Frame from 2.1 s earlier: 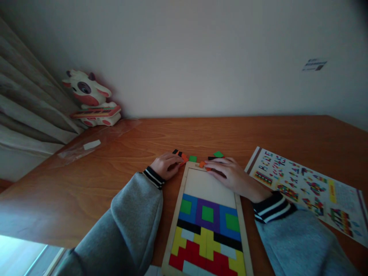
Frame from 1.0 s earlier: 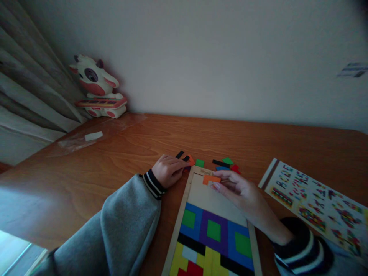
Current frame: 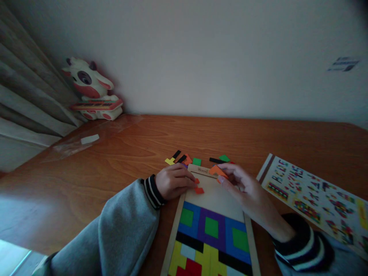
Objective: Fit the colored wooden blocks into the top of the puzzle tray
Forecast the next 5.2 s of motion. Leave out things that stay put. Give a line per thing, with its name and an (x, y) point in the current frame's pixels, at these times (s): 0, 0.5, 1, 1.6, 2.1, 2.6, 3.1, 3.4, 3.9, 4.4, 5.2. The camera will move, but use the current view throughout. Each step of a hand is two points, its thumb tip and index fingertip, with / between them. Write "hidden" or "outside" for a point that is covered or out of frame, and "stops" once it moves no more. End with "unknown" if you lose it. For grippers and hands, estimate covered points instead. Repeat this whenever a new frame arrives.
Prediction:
orange U-shaped block: (218, 172) (233, 165) hidden hidden (244, 165) stops
black bar block: (217, 161) (217, 161) (217, 161) (218, 162) (215, 181) (205, 187) (201, 186) (205, 188) stops
orange U-shaped block: (188, 159) (188, 159) (188, 159) (188, 159) (188, 159) (188, 159) (188, 159) (188, 159) (188, 159) (186, 157) (239, 194)
left hand: (191, 187)/(197, 187) (187, 196)/(202, 191) (184, 171)/(188, 162) (182, 167)/(184, 160) (195, 202)/(203, 192) (190, 199)/(197, 192) (187, 193)/(195, 189) (178, 166)/(180, 154) (182, 171)/(184, 163) (190, 162)/(187, 152) (206, 192)/(209, 189)
right hand: (220, 178)/(218, 167) (231, 170)/(231, 160) (241, 166)/(241, 164) (222, 166)/(219, 160) (229, 185)/(220, 180) (217, 196)/(209, 193) (213, 198)/(203, 192) (220, 188)/(211, 177) (224, 179)/(216, 173) (226, 175)/(220, 170) (232, 191)/(229, 184)

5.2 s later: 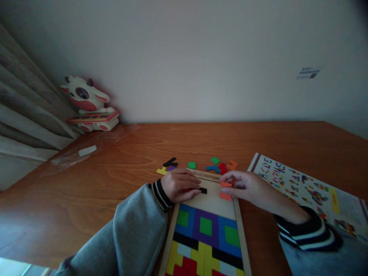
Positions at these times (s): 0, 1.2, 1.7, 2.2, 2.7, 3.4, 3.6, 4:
orange U-shaped block: (227, 191) (230, 200) stops
black bar block: (171, 164) hidden (182, 165) (198, 175) (215, 185) (221, 194) stops
left hand: (199, 192)/(202, 189) (179, 165)/(180, 160) (182, 170)/(185, 165) (198, 198)/(204, 194) (202, 196)/(205, 184) (203, 210)/(213, 197) (204, 213)/(214, 201) (203, 212)/(213, 202)
right hand: (222, 189)/(219, 184) (225, 184)/(224, 181) (228, 172)/(225, 171) (208, 197)/(203, 197) (216, 190)/(212, 184) (222, 188)/(222, 188) (224, 189)/(224, 190) (223, 193)/(226, 191)

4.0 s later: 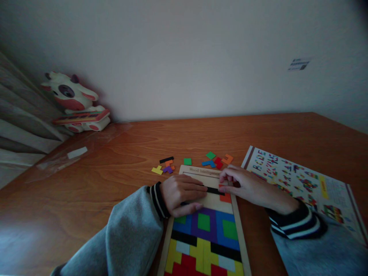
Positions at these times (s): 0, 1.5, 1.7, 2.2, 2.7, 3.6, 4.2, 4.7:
left hand: (200, 208)/(209, 197) (186, 193)/(191, 192) (185, 187)/(193, 183) (184, 181)/(190, 172) (187, 191)/(194, 184) (184, 187)/(190, 183) (168, 176)/(170, 169) (169, 175)/(170, 170)
right hand: (219, 187)/(223, 185) (212, 194)/(212, 188) (225, 177)/(221, 176) (231, 182)/(226, 175) (233, 180)/(230, 177) (229, 188)/(224, 183) (228, 194)/(219, 185) (225, 198)/(216, 187)

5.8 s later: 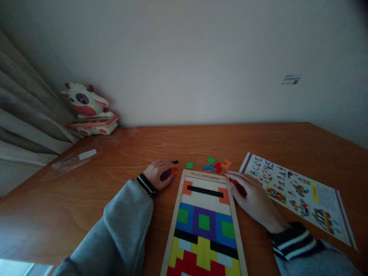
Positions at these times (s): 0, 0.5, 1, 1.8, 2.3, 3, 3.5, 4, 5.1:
orange U-shaped block: (186, 188) (186, 188) (186, 188) (186, 188) (187, 184) (188, 179) stops
orange U-shaped block: (225, 195) (225, 195) (225, 195) (225, 195) (223, 194) (222, 188) stops
black bar block: (214, 193) (214, 193) (214, 193) (214, 193) (213, 193) (211, 186) stops
orange U-shaped block: (228, 176) (227, 174) (230, 171) (224, 183) (226, 179) (225, 175) (228, 177) (221, 189) (220, 205)
orange U-shaped block: (174, 170) (178, 172) (183, 175) (170, 156) (188, 191) (189, 190) (190, 184) (191, 198) (192, 199)
left hand: (173, 176)/(178, 167) (174, 171)/(178, 169) (179, 169)/(178, 170) (165, 156)/(170, 160) (185, 185)/(190, 186) (186, 187)/(190, 184) (186, 183)/(189, 181) (191, 206)/(192, 199) (185, 202)/(191, 200)
right hand: (232, 184)/(227, 176) (234, 182)/(229, 178) (235, 180)/(232, 176) (228, 188)/(226, 185) (225, 194)/(223, 176) (222, 187)/(221, 171) (234, 182)/(228, 176) (228, 192)/(227, 184) (224, 205)/(224, 208)

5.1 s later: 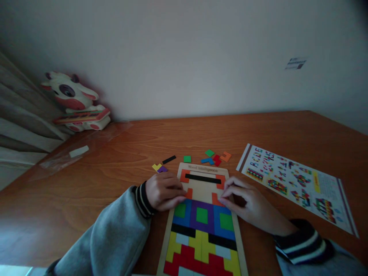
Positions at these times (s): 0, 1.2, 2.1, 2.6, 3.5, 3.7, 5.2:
orange U-shaped block: (218, 199) (217, 201) (217, 201) (216, 199) (213, 197) stops
orange U-shaped block: (189, 194) (188, 195) (188, 195) (189, 194) (197, 195) (198, 195) (195, 196)
left hand: (182, 198)/(188, 195) (182, 195)/(190, 191) (182, 193)/(190, 190) (184, 210)/(192, 205) (190, 225)/(203, 208) (191, 229)/(204, 210) (174, 176)/(182, 170)
right hand: (223, 199)/(223, 202) (226, 200)/(215, 193) (223, 200)/(215, 189) (223, 204)/(216, 202) (220, 206)/(211, 197) (218, 210)/(209, 197) (229, 190)/(222, 181)

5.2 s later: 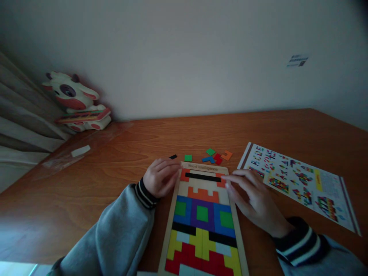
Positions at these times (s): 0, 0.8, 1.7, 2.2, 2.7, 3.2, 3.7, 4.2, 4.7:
green square block: (188, 158) (188, 158) (187, 156) (186, 171) (185, 191) stops
green square block: (210, 152) (210, 152) (213, 149) (229, 165) (226, 198) (226, 200) stops
left hand: (175, 175)/(183, 169) (176, 163)/(180, 158) (193, 158)/(189, 153) (187, 169)/(185, 166) (191, 185)/(194, 182) (186, 195)/(190, 193) (185, 189)/(191, 185) (183, 182)/(189, 179) (163, 173)/(165, 163)
right hand: (231, 188)/(224, 180) (232, 156)/(230, 149) (211, 149)/(210, 146) (229, 167)/(229, 163) (226, 192)/(227, 194) (225, 194)/(227, 195) (231, 189)/(229, 192) (231, 190)/(229, 190) (236, 170)/(233, 165)

